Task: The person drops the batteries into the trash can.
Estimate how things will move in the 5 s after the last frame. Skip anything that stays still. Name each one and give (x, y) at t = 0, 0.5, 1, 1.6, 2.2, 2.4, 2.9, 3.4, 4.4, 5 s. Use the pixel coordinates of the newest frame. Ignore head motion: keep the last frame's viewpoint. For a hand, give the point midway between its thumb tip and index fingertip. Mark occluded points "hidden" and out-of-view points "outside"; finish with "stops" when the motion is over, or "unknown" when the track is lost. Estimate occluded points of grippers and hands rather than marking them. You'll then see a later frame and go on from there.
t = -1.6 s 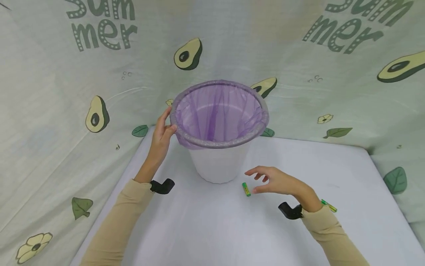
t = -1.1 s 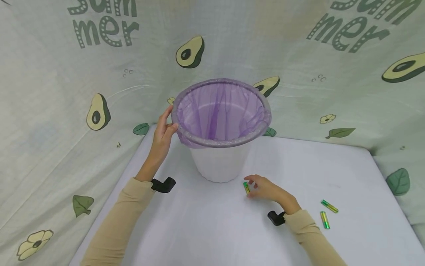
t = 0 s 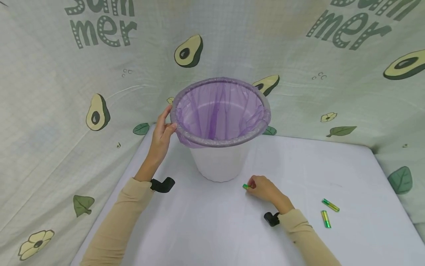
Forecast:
green and yellow battery: (248, 188) (252, 184) (260, 170) (276, 142) (280, 118) (273, 109) (246, 99) (218, 104) hidden hidden
right hand: (251, 191) (255, 185) (262, 171) (278, 141) (279, 114) (271, 104) (244, 95) (217, 101) (215, 124) (217, 107)

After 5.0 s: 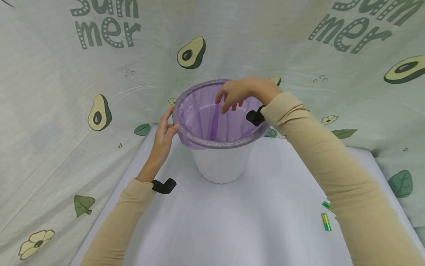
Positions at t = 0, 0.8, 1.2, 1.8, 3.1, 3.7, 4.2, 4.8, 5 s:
green and yellow battery: (330, 208) (330, 208) (330, 208) (330, 208) (330, 208) (332, 206) (336, 203) (339, 185) (338, 174)
right hand: (220, 108) (297, 123) (321, 150) (339, 179) (339, 210) (337, 212) (343, 206) (345, 188) (344, 178)

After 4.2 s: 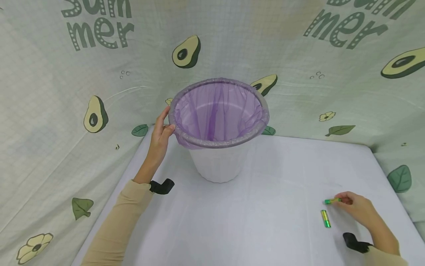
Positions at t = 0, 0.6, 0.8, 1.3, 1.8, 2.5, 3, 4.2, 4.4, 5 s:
green and yellow battery: (333, 201) (335, 183) (333, 173) (322, 147) (300, 122) (257, 89) (219, 97) hidden hidden hidden
right hand: (341, 203) (343, 185) (342, 175) (331, 147) (309, 120) (259, 85) (220, 95) (212, 139) (212, 143) (212, 126)

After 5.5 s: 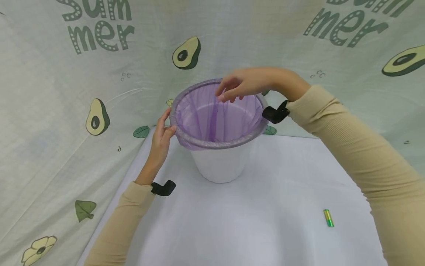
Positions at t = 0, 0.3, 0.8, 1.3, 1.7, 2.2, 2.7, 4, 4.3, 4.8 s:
green and yellow battery: (329, 218) (329, 218) (329, 218) (329, 218) (329, 218) (329, 218) (329, 218) (331, 209) (328, 191) (314, 156)
right hand: (220, 98) (249, 103) (308, 138) (333, 169) (336, 189) (336, 207) (332, 215) (335, 204) (331, 188) (317, 154)

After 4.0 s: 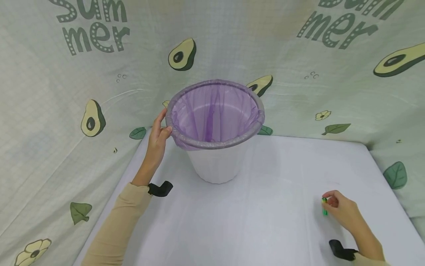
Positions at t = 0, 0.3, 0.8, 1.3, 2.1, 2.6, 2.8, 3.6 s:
green and yellow battery: (325, 207) (321, 189) (306, 155) (292, 128) (253, 94) (225, 93) (219, 99) (210, 135)
right hand: (329, 203) (325, 187) (311, 153) (298, 124) (255, 87) (225, 87) (218, 93) (212, 132)

